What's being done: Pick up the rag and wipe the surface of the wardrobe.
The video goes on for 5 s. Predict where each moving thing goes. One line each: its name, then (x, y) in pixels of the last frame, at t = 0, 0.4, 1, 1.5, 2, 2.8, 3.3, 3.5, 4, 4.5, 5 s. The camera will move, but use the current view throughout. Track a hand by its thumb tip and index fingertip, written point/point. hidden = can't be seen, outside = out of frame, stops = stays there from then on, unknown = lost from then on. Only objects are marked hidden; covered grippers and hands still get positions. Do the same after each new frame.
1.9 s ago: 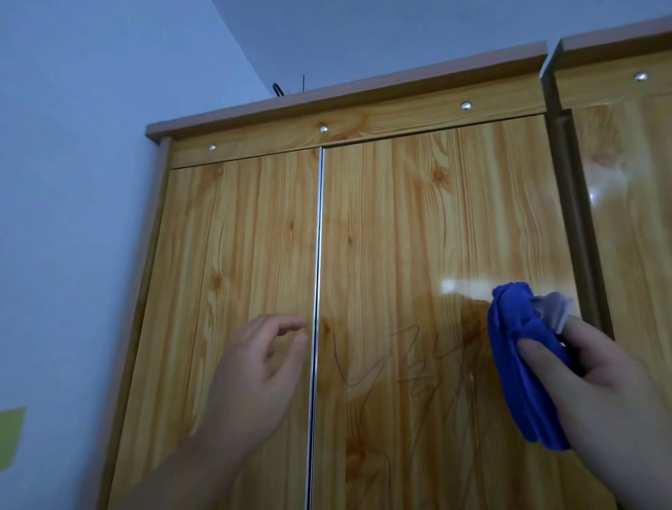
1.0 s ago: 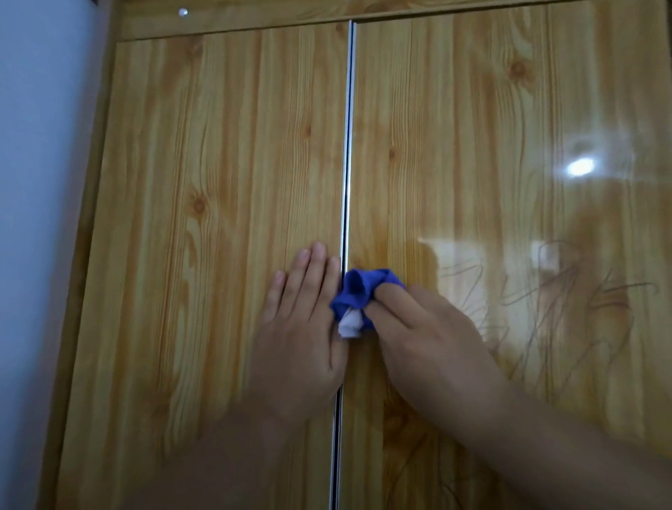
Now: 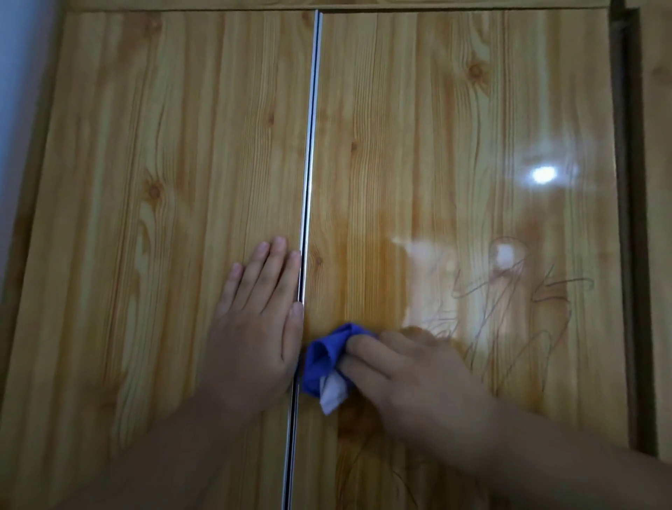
blue rag with white tag: (331, 363) (321, 216) (375, 279) (421, 252) (536, 244) (480, 269) (429, 278) (436, 297) (447, 193) (495, 301) (525, 337)
left hand: (290, 300)/(290, 251) (285, 297)/(291, 251) (308, 313)/(290, 255) (311, 309)/(301, 257) (405, 282)/(408, 228) (397, 283)/(405, 231) (393, 281)/(401, 231) (391, 280)/(401, 231) (390, 282)/(397, 231) stops
right hand: (360, 379)/(346, 369) (347, 244)/(337, 236) (411, 300)/(398, 284) (466, 280)/(445, 274) (562, 265)/(544, 244) (503, 304)/(498, 302) (424, 300)/(430, 310) (460, 315)/(465, 327) (450, 210)/(460, 224) (512, 334)/(522, 338) (522, 364)/(530, 379)

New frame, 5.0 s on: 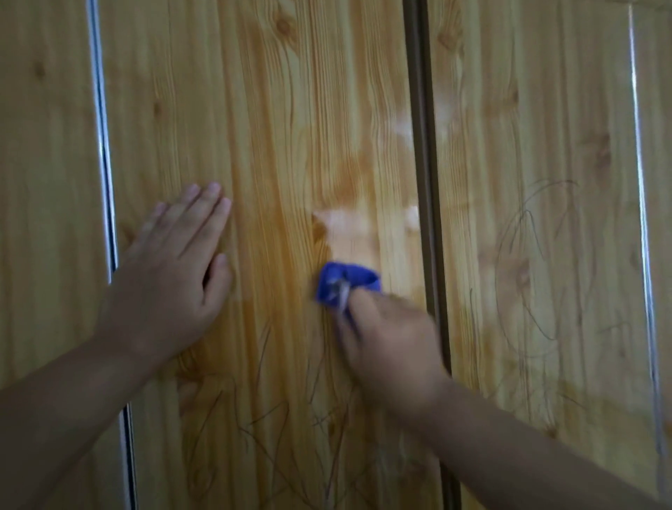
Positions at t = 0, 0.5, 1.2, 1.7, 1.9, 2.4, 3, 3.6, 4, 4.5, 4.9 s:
blue rag with white tag: (345, 285) (384, 237) (314, 362) (205, 366) (182, 427) (205, 466) (245, 380) (230, 361) outside (180, 456) (158, 440)
left hand: (219, 253)/(218, 197) (215, 251)/(216, 197) (163, 331)/(175, 278) (136, 458)/(118, 400) (141, 459)/(125, 404) (134, 460)/(128, 404) (135, 460)/(127, 405) (135, 462)/(128, 407) (134, 460)/(132, 406) (135, 462)/(128, 409) (131, 468)/(121, 410)
right hand: (344, 309)/(349, 321) (388, 252)/(400, 266) (318, 380)/(331, 375) (227, 387)/(228, 377) (202, 442)/(203, 453) (230, 462)/(232, 488) (258, 392)/(258, 395) (244, 371)/(255, 374) outside (204, 455)/(205, 469) (168, 455)/(173, 461)

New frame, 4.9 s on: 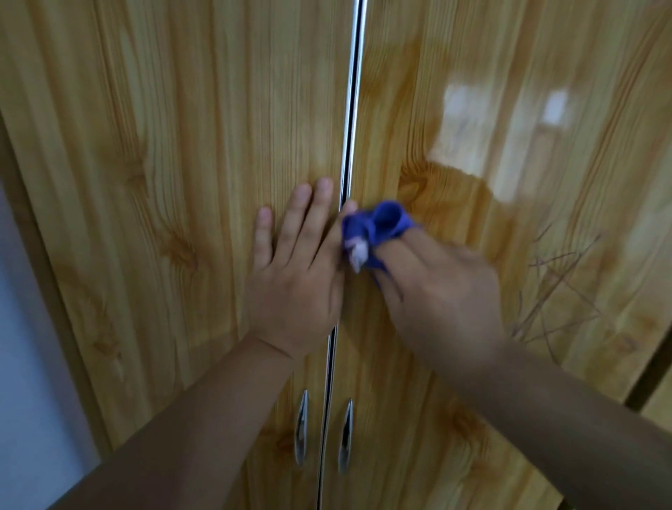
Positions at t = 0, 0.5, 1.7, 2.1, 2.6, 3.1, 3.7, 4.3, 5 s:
blue rag with white tag: (373, 232) (378, 379) (417, 356) (593, 183) (464, 380) (628, 226) (546, 359) (424, 394) (590, 212)
left hand: (340, 252)/(336, 196) (340, 250)/(347, 196) (463, 205)/(497, 149) (464, 208)/(499, 150) stops
right hand: (385, 248)/(383, 256) (406, 403)/(392, 389) (431, 373)/(420, 365) (624, 210)/(600, 199) (474, 389)/(470, 399) (665, 240)/(647, 244) (563, 368)/(547, 359) (429, 397)/(432, 403) (614, 225)/(601, 227)

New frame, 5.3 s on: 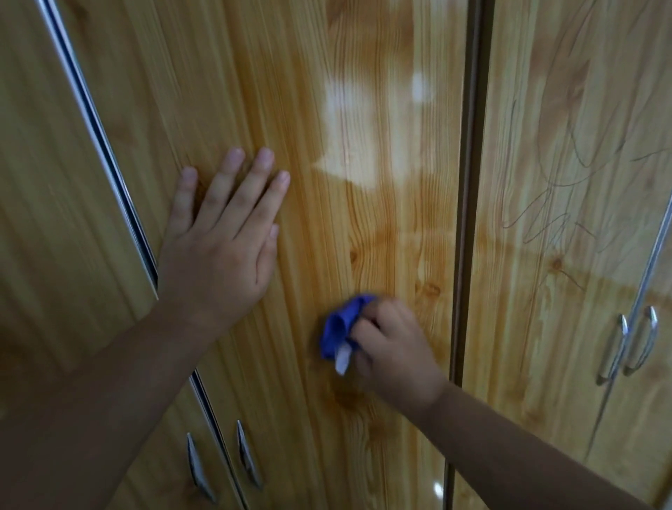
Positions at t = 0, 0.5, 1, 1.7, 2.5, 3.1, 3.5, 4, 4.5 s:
blue rag with white tag: (343, 330) (434, 370) outside outside outside outside outside (510, 128) outside
left hand: (265, 221)/(269, 167) (270, 220)/(277, 167) (517, 322)/(494, 307) (616, 139)/(576, 144) outside outside outside outside outside
right hand: (356, 334)/(355, 336) (459, 385)/(433, 378) outside/(655, 352) outside outside (621, 25)/outside outside (532, 131)/(516, 142) outside

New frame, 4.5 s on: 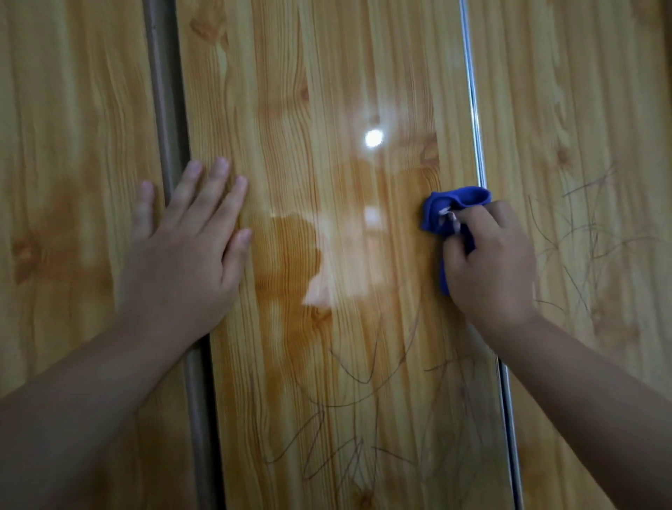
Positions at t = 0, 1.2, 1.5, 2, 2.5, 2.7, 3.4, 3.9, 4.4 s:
blue rag with white tag: (449, 216) (370, 339) (280, 472) (348, 453) (256, 423) outside (279, 433) outside (342, 470)
left hand: (240, 227)/(228, 175) (240, 228)/(228, 175) (240, 228)/(227, 174) (248, 379)/(251, 318) (230, 482)/(216, 416) (215, 474)/(212, 415) (214, 477)/(210, 418) (233, 477)/(208, 414) (235, 480)/(211, 416)
right hand: (462, 234)/(457, 232) (371, 345)/(373, 342) (289, 479)/(290, 482) (357, 457)/(334, 446) (270, 433)/(268, 438) outside (287, 438)/(293, 449) (321, 509)/outside (348, 471)/(357, 486)

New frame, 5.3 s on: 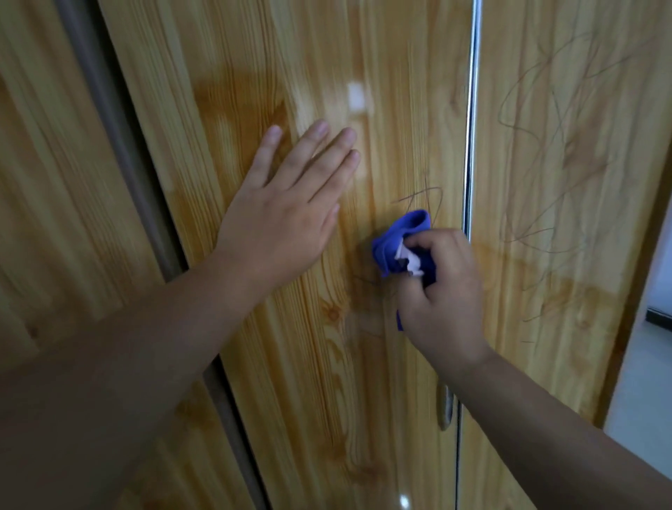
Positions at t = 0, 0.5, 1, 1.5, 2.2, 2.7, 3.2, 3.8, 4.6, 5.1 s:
blue rag with white tag: (402, 250) (328, 335) (409, 161) (367, 308) (423, 78) (361, 345) (426, 270) (307, 399) (323, 399) (416, 399)
right hand: (415, 262)/(404, 248) (334, 342)/(339, 339) (420, 177)/(419, 170) (373, 321)/(376, 313) (453, 84)/(444, 94) (361, 351)/(370, 348) (434, 274)/(435, 278) (312, 398)/(314, 403) (323, 404)/(331, 405) (416, 402)/(411, 388)

